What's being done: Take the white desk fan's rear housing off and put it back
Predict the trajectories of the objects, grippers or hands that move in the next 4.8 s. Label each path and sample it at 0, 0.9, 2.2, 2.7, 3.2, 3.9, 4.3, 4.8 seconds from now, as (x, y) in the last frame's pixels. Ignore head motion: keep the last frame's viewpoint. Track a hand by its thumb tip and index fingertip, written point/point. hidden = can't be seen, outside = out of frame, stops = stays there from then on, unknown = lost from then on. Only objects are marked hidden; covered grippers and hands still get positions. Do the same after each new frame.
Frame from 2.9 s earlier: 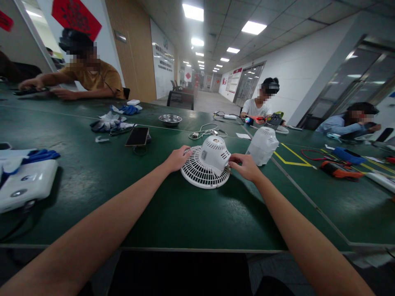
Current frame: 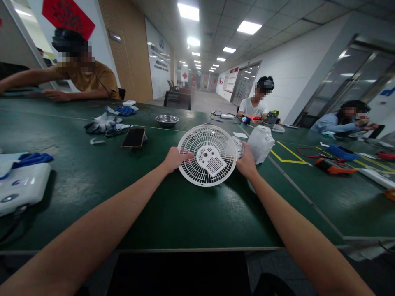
white vented rear housing: (237, 148) (240, 156) (240, 156) (240, 156) (244, 153) (252, 156) stops
white vented rear housing: (257, 150) (257, 149) (260, 145) (247, 144) (253, 142) (261, 146) stops
white vented rear housing: (262, 138) (262, 138) (267, 132) (253, 129) (259, 128) (267, 132) stops
right hand: (229, 155)/(238, 142) (255, 152)/(273, 144) (254, 152)/(272, 146) (242, 150)/(259, 143) (247, 150)/(264, 143) (261, 145)/(277, 139) (264, 144)/(276, 138) (263, 143)/(281, 136)

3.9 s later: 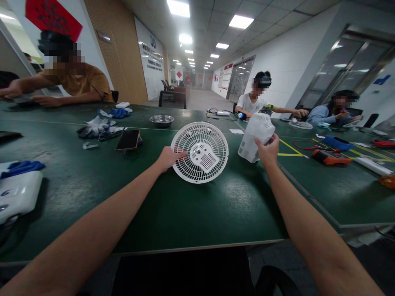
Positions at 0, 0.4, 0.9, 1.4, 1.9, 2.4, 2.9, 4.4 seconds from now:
white vented rear housing: (261, 127) (261, 127) (261, 126) (257, 126) (233, 142) (231, 151) stops
right hand: (256, 140)/(271, 133) (259, 138)/(271, 132) (258, 138)/(275, 130) (255, 139)/(272, 127) (231, 149)/(239, 138) (227, 163)/(236, 156) (254, 144)/(272, 137) (246, 141)/(252, 136)

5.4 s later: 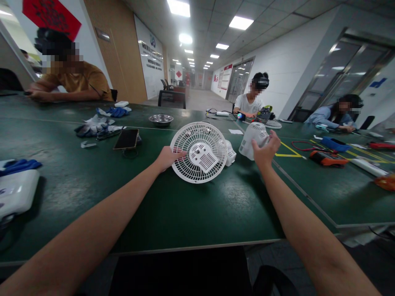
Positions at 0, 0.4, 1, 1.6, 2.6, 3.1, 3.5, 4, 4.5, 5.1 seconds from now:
white fan grille with motor: (199, 153) (198, 152) (199, 152) (199, 153) (199, 152) (199, 152) (197, 157) (195, 164) (195, 167) (195, 167)
left hand: (187, 153)/(185, 153) (187, 153)/(185, 153) (187, 153)/(185, 153) (187, 153)/(185, 153) (187, 153)/(185, 152) (187, 152)/(184, 152) (175, 138)/(183, 150) (177, 143)/(185, 150) (182, 149)/(185, 152) (182, 149)/(185, 151)
right hand: (252, 140)/(269, 131) (254, 143)/(265, 139) (255, 143)/(270, 137) (220, 162)/(226, 141) (221, 149)/(221, 150) (214, 150)/(205, 158) unknown

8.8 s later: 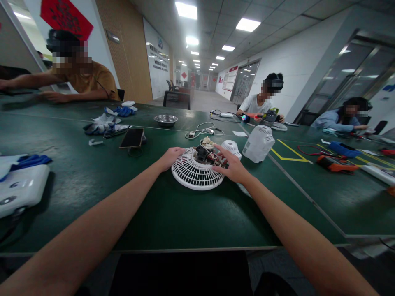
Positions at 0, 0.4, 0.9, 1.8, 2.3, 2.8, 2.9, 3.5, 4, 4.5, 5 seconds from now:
white vented rear housing: (231, 150) (231, 150) (231, 150) (231, 150) (231, 150) (231, 150) (231, 150) (229, 150) (219, 141) (208, 149) (209, 151)
left hand: (186, 150)/(188, 151) (186, 150)/(188, 151) (187, 150)/(188, 151) (187, 150)/(188, 151) (186, 150)/(188, 151) (187, 150)/(188, 151) (187, 150)/(188, 151) (186, 150)/(186, 149) (201, 165)/(200, 145) (200, 167)/(198, 142) (201, 167)/(200, 148)
right hand: (213, 168)/(215, 144) (213, 170)/(215, 145) (213, 170)/(215, 145) (213, 171)/(218, 149) (213, 170)/(216, 148) (214, 168)/(219, 144) (218, 161)/(226, 139) (229, 156)/(239, 144) (228, 147)/(232, 139) (214, 162)/(220, 140) (216, 163)/(220, 141)

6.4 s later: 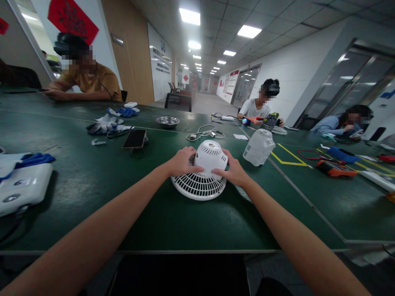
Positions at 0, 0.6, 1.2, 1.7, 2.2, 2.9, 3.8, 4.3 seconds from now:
left hand: (203, 169)/(202, 156) (202, 170)/(201, 156) (198, 163)/(202, 150) (206, 177)/(203, 138) (207, 176)/(206, 138) (206, 176)/(205, 139) (208, 177)/(208, 144) (207, 177)/(204, 139)

